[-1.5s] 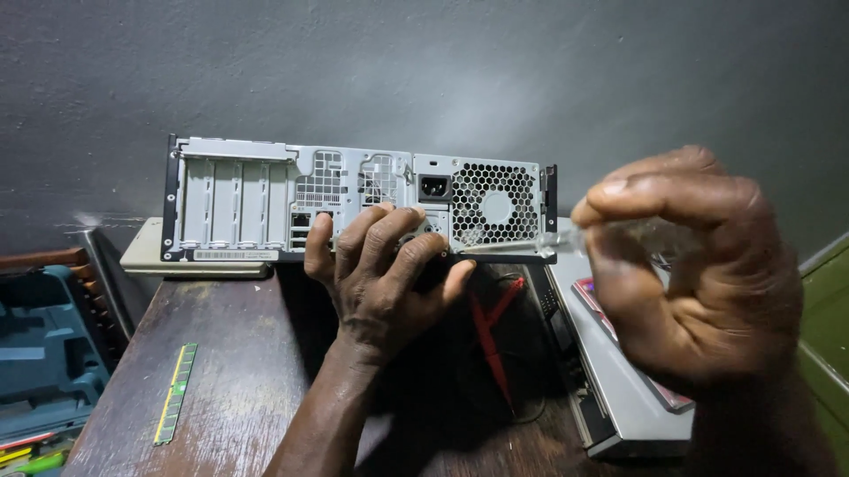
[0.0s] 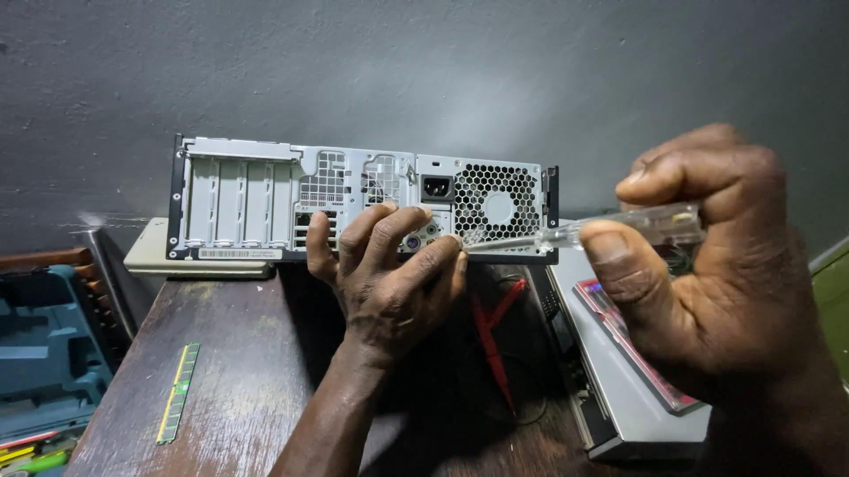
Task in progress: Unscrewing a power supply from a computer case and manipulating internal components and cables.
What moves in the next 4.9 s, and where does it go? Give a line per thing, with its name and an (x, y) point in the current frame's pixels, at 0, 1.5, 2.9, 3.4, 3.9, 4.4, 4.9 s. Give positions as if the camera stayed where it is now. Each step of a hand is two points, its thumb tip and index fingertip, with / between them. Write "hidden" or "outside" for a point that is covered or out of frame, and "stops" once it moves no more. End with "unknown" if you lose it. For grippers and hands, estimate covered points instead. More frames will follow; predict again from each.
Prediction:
clear-handled tester screwdriver: (584, 233) (607, 225) (591, 259) (595, 255) (586, 259) (566, 262) (574, 263)
left hand: (461, 240)/(455, 252) (485, 258)/(451, 251) (464, 242)/(456, 245) (471, 253)/(450, 254) (460, 246)/(456, 256) stops
right hand: (603, 236)/(654, 184) (652, 218)/(692, 173) (659, 272)/(680, 246) (667, 262)/(694, 230) (644, 275)/(674, 243) (618, 272)/(633, 246) (635, 275)/(655, 248)

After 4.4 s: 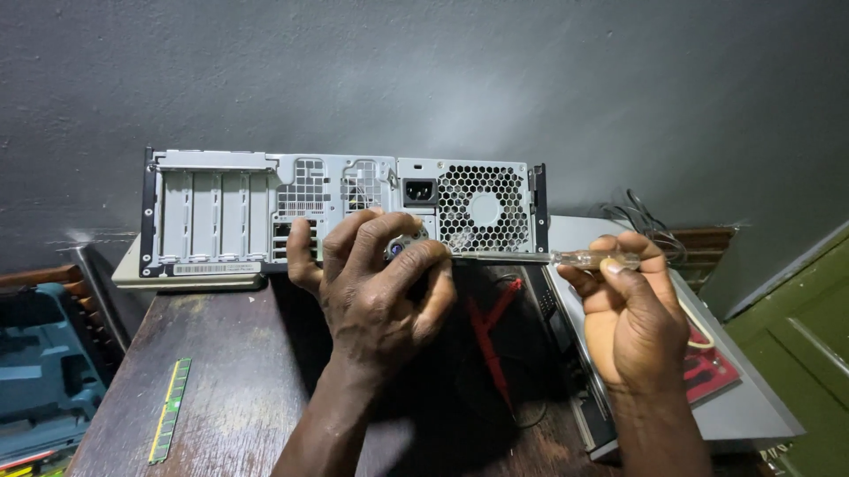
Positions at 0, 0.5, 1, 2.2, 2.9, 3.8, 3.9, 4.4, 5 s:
open desktop computer case: (344, 213) (342, 215) (341, 209) (330, 220) (327, 224) (323, 229) (323, 227) (323, 230) (312, 239)
clear-handled tester screwdriver: (557, 260) (564, 261) (538, 332) (513, 294) stops
left hand: (446, 250)/(444, 257) (446, 244)/(440, 255) (447, 234)/(442, 243) (440, 279)/(415, 263) (408, 305)/(410, 290) (446, 293)/(419, 267) (448, 291)/(426, 268) (409, 306)/(426, 280) (468, 376)/(454, 368)
right hand: (609, 269)/(623, 241) (625, 271)/(645, 243) (543, 267)/(549, 230) (501, 279)/(529, 230) (498, 287)/(529, 239) (500, 288)/(531, 241) (501, 288)/(530, 241) (500, 288)/(531, 239) (498, 290)/(525, 236)

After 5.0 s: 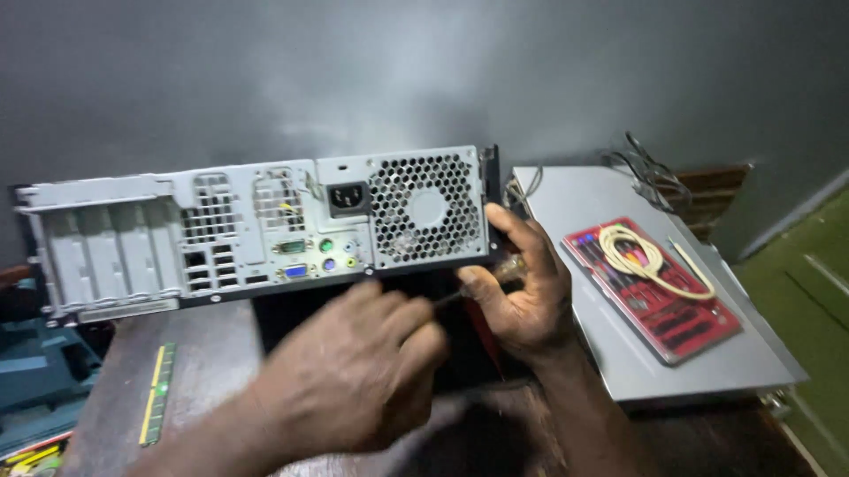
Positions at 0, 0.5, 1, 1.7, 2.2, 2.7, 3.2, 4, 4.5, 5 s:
open desktop computer case: (265, 236) (273, 234) (275, 241) (278, 298) (306, 305) (304, 311) (309, 315) (315, 318) (322, 318) (328, 316)
clear-handled tester screwdriver: (487, 280) (491, 281) (493, 288) (476, 363) (499, 393) (511, 439) (484, 447) (475, 444) (485, 454) (551, 429)
left hand: (435, 369)/(419, 363) (496, 411)/(488, 416) (463, 399)/(473, 392) (329, 378)/(342, 399) (347, 408)/(351, 441) (348, 420)/(330, 465) (357, 437)/outside (358, 439)/(385, 457) (379, 464)/(388, 465) (392, 434)/(355, 379)
right hand: (471, 271)/(498, 211) (472, 272)/(502, 212) (474, 281)/(504, 219) (460, 362)/(489, 315) (518, 359)/(536, 316) (532, 374)/(528, 360) (488, 385)/(492, 363) (484, 391)/(491, 376) (488, 392)/(488, 375) (572, 364)/(556, 363)

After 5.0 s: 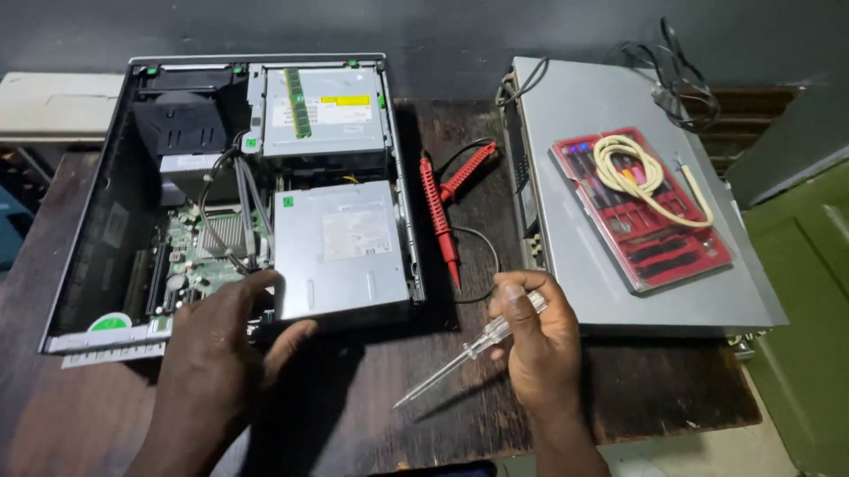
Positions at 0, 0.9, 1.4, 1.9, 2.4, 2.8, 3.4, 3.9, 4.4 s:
open desktop computer case: (245, 205) (236, 211) (220, 222) (203, 226) (182, 222) (165, 204) (173, 207) (187, 207) (198, 208)
clear-handled tester screwdriver: (475, 348) (448, 383) (415, 372) (409, 363) (439, 384) (377, 412) (337, 375) (352, 375) (380, 366)
left hand: (312, 333)/(276, 276) (312, 322)/(258, 328) (286, 351)/(261, 317) (289, 345)/(245, 316) (279, 320)/(233, 317) (280, 253)/(231, 231) (292, 250)/(246, 212) (306, 262)/(255, 235) (313, 271)/(255, 257)
right hand: (511, 288)/(498, 285) (454, 304)/(456, 306) (455, 373)/(461, 351) (466, 393)/(457, 363) (480, 445)/(501, 402) (422, 468)/outside (375, 445)/(432, 469) (388, 444)/(440, 465) (418, 427)/(465, 440)

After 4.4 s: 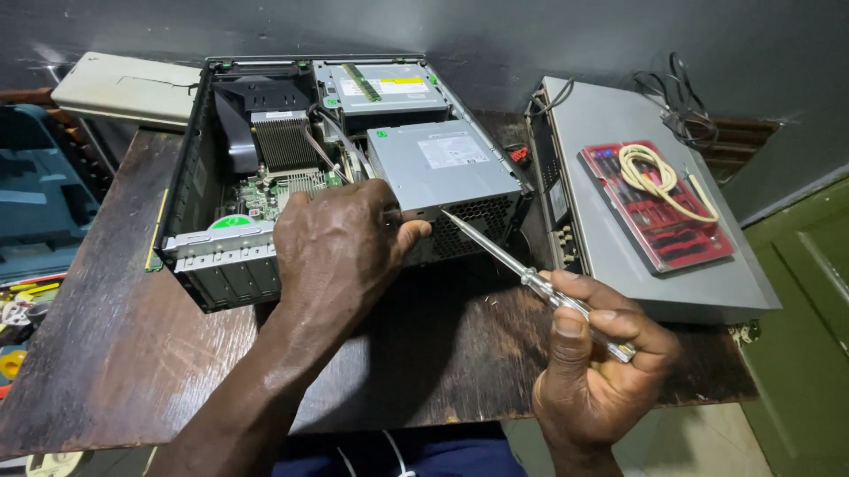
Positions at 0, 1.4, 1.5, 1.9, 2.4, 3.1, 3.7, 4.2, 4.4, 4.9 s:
clear-handled tester screwdriver: (533, 280) (485, 334) (486, 333) (485, 333) (484, 333) (481, 332) (482, 327) (490, 329) (491, 330) (483, 343)
left hand: (427, 230)/(380, 217) (418, 270)/(384, 266) (418, 269)/(382, 267) (419, 269)/(383, 263) (418, 269)/(381, 268) (418, 269)/(386, 266) (419, 275)/(391, 262) (455, 308)/(477, 294) (458, 313)/(479, 296) (457, 330)/(480, 309)
right hand: (571, 317)/(607, 324) (504, 358)/(475, 339) (503, 362)/(484, 337) (489, 364)/(493, 322) (489, 358)/(496, 322) (477, 353)/(486, 319) (478, 339)/(486, 322) (543, 349)/(481, 327) (551, 356)/(480, 342) (495, 385)/(487, 345)

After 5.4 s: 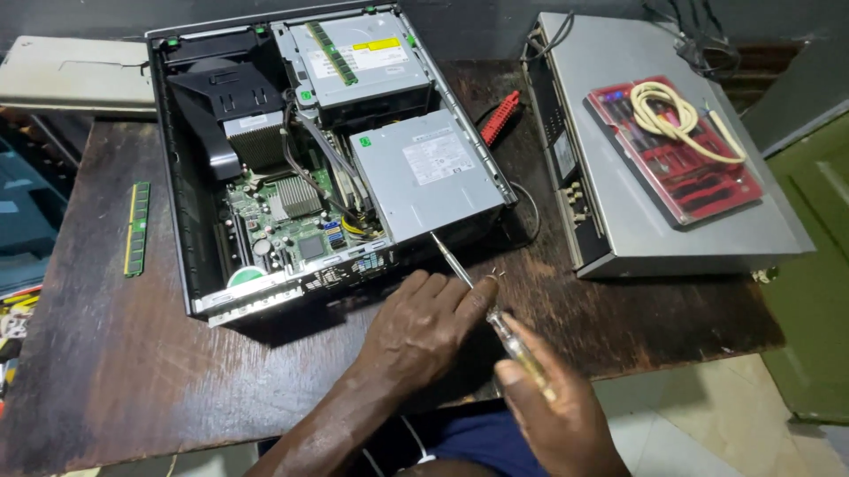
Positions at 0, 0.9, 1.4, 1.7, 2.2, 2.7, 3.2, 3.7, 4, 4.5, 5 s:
clear-handled tester screwdriver: (495, 318) (494, 312) (493, 319) (498, 309) (499, 309) (502, 315) (494, 320) (495, 318) (501, 315) (508, 314) (529, 325)
small silver screw: hidden hidden hidden hidden hidden hidden hidden (427, 239) (427, 239) (436, 245) (446, 252)
left hand: (466, 301)/(487, 286) (460, 297)/(484, 274) (458, 291)/(479, 269) (461, 292)/(479, 269) (458, 286)/(476, 263) (453, 285)/(475, 261) (449, 287)/(467, 261) (450, 291)/(466, 252) (440, 270)/(445, 273) (433, 241)/(451, 243) (441, 257)/(467, 258)
right hand: (507, 366)/(501, 319) (522, 355)/(507, 313) (508, 373)/(511, 320) (525, 361)/(533, 307) (517, 358)/(532, 300) (550, 351)/(520, 310) (512, 366)/(521, 333) (508, 354)/(512, 336) (512, 348)/(523, 327) (527, 348)/(528, 328) (546, 356)/(555, 342)

